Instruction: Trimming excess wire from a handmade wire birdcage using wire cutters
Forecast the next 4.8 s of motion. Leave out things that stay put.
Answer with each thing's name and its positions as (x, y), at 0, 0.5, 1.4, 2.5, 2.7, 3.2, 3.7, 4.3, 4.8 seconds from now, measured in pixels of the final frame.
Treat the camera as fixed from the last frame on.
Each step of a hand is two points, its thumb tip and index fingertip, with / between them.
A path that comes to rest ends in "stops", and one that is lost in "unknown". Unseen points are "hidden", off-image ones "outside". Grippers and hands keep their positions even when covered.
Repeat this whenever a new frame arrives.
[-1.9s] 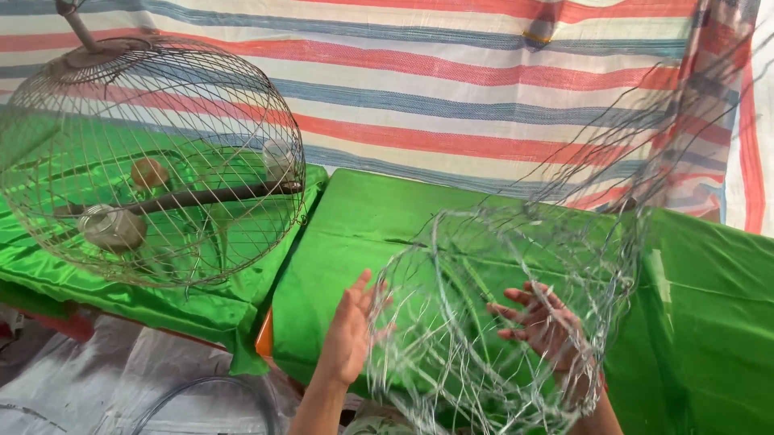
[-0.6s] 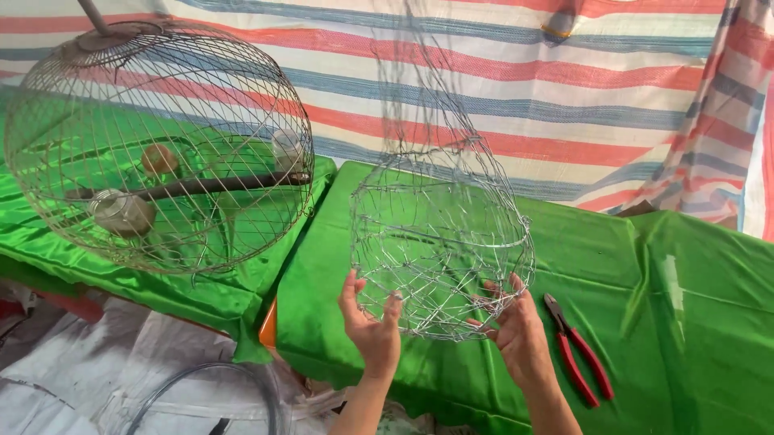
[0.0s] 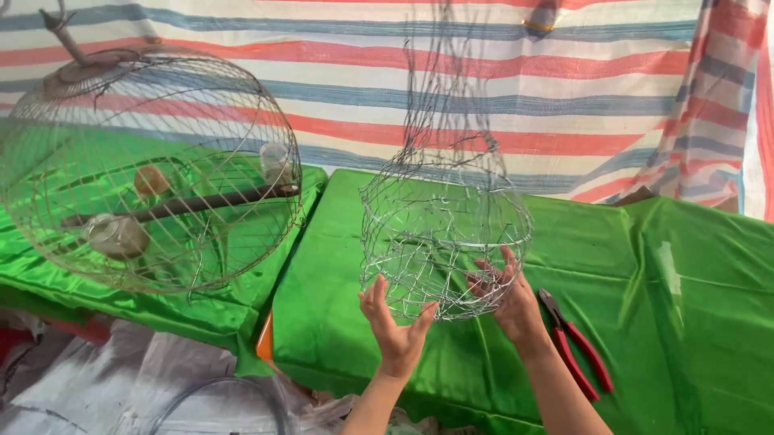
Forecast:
unfinished silver wire birdcage: (445, 232) (461, 237) (467, 239) (466, 241) (466, 241) (466, 241) (466, 241) (466, 241) (468, 234)
red-handled wire cutters: (570, 337) (570, 337) (570, 337) (570, 337) (570, 337) (558, 318) (557, 325) (571, 317) (591, 315)
left hand: (436, 306)/(385, 277) (422, 299)/(415, 279) (429, 315)/(427, 297) (388, 319)/(365, 295) (375, 327)/(358, 306) (365, 324)/(356, 308) (371, 322)/(365, 305) (418, 300)/(415, 284) (413, 290)/(406, 275)
right hand: (510, 269)/(503, 248) (520, 276)/(518, 265) (516, 304)/(532, 272) (580, 335)/(594, 313) (562, 344)/(570, 321) (546, 360)/(556, 336) (546, 357)/(560, 345) (580, 332)/(572, 327) (611, 342)/(600, 337)

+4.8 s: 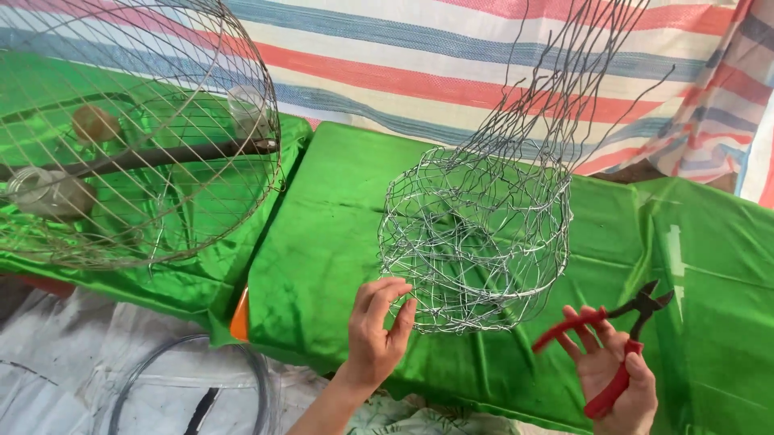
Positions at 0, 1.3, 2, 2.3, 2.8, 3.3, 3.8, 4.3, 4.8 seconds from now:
red-handled wire cutters: (614, 336) (498, 382) (482, 366) (482, 364) (484, 364) (491, 370) (492, 362) (497, 359) (498, 386)
left hand: (415, 302)/(408, 286) (451, 320)/(449, 300) (439, 323)/(447, 301) (442, 320)/(448, 302) (440, 321)/(444, 303) (441, 321)/(446, 304) (440, 321)/(446, 303) (444, 320)/(450, 304) (447, 321)/(450, 308)
right hand: (627, 359)/(616, 354) (490, 412)/(468, 368) (476, 396)/(484, 388) (479, 393)/(486, 386) (470, 384)/(481, 375) (477, 379)/(492, 391) (479, 377)/(495, 371) (489, 361)/(503, 351) (483, 400)/(484, 395)

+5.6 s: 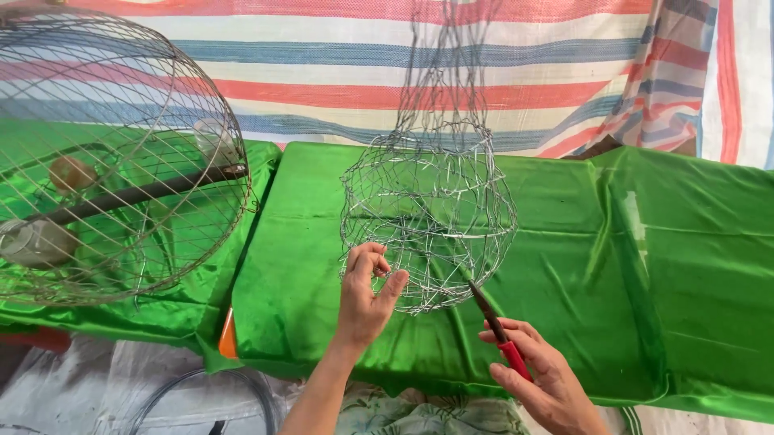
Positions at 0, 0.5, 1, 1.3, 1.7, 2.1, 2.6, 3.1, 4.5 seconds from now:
red-handled wire cutters: (504, 342) (473, 309) (460, 310) (480, 315) (501, 309) (493, 305) (489, 303) (499, 298) (495, 306)
left hand: (406, 274)/(390, 271) (416, 280)/(397, 279) (417, 285)/(397, 286) (403, 278)/(384, 279) (396, 270)/(379, 272) (401, 271)/(384, 273) (407, 277)/(389, 280) (411, 283)/(392, 283) (415, 286)/(396, 286)
right hand: (490, 371)/(477, 338) (469, 349)/(467, 316) (456, 350)/(456, 317) (478, 357)/(473, 318) (494, 349)/(495, 312) (489, 344)/(493, 307) (484, 339)/(488, 306) (496, 334)/(504, 302) (490, 339)/(493, 318)

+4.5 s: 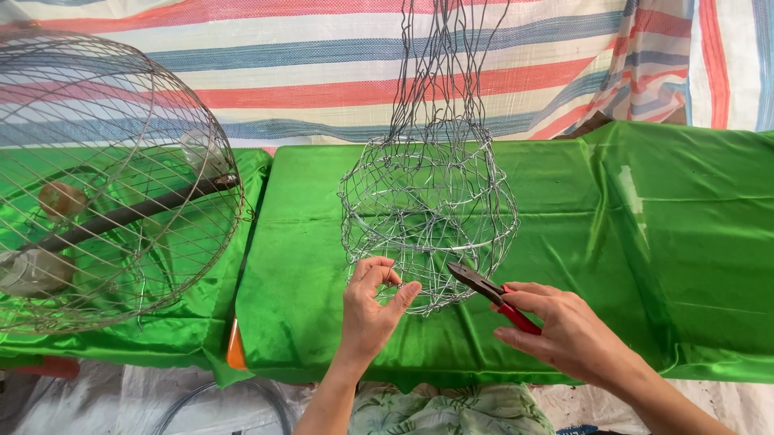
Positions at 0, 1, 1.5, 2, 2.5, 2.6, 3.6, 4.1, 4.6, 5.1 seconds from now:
unfinished silver wire birdcage: (429, 217) (426, 218) (436, 223) (441, 238) (440, 233) (438, 236) (443, 221) (449, 219) (447, 223) (443, 218)
red-handled wire cutters: (501, 301) (523, 310) (554, 309) (534, 290) (538, 234) (532, 210) (566, 289) (530, 307) (516, 285) (503, 282)
left hand: (419, 288)/(400, 290) (437, 291)/(421, 291) (408, 316)/(389, 297) (346, 241)/(351, 220) (364, 277)/(357, 253) (385, 301)/(371, 272) (403, 301)/(394, 289) (412, 293)/(359, 255) (386, 284)/(353, 247) (370, 225)/(362, 207)
right hand: (499, 335)/(500, 314) (523, 340)/(524, 324) (544, 346)/(530, 311) (529, 316)/(525, 265) (532, 261)/(528, 217) (528, 237)/(519, 196) (553, 324)/(547, 276) (522, 351)/(504, 299) (501, 318)/(489, 273) (492, 317)/(478, 275)

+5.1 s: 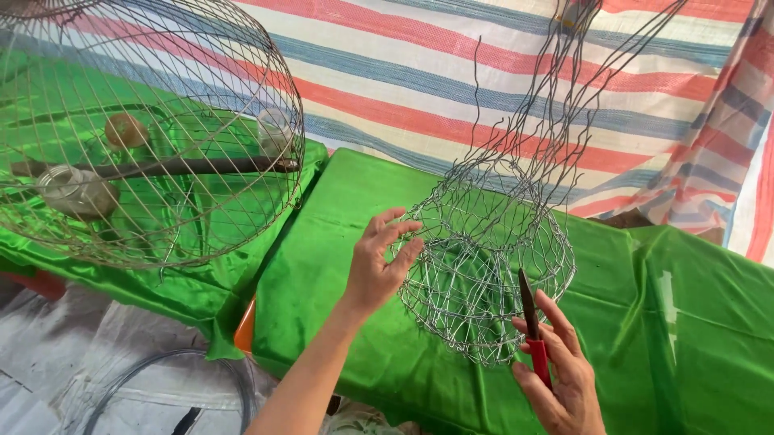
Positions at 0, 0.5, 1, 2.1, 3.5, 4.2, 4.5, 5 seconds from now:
unfinished silver wire birdcage: (486, 260) (487, 264) (481, 265) (474, 275) (487, 276) stops
red-handled wire cutters: (536, 341) (534, 343) (542, 355) (546, 359) (541, 349) (538, 345) stops
left hand: (423, 247)/(419, 227) (445, 230)/(451, 197) (455, 236)/(455, 205) unknown
right hand: (516, 372)/(511, 327) (512, 370)/(511, 327) (514, 374)/(519, 337) (522, 380)/(528, 338) stops

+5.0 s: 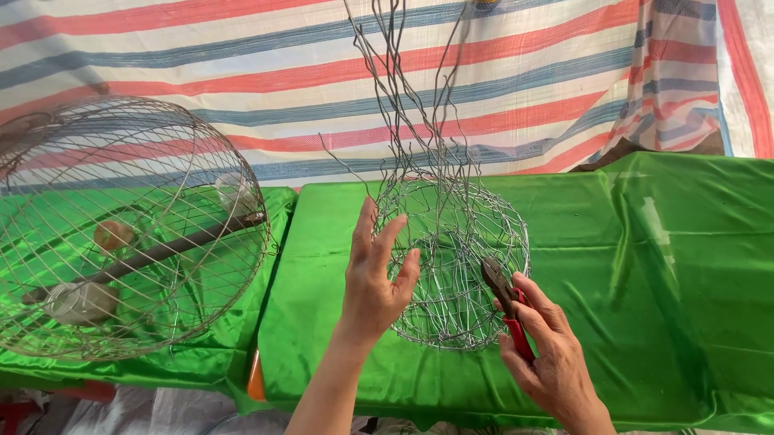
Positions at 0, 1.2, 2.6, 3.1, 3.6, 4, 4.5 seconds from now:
red-handled wire cutters: (510, 313) (510, 316) (510, 316) (511, 314) (552, 323) (538, 322) (549, 306)
left hand: (415, 252)/(404, 221) (423, 254)/(418, 247) (384, 294)/(366, 275) (393, 320)/(362, 291) (353, 288)/(353, 264) (354, 278)/(356, 255) (370, 316)/(361, 284)
right hand: (505, 340)/(504, 304) (504, 345)/(501, 310) (500, 348)/(499, 311) (500, 349)/(501, 308) (530, 350)/(535, 310) (523, 347)/(524, 305) (532, 329)/(534, 293)

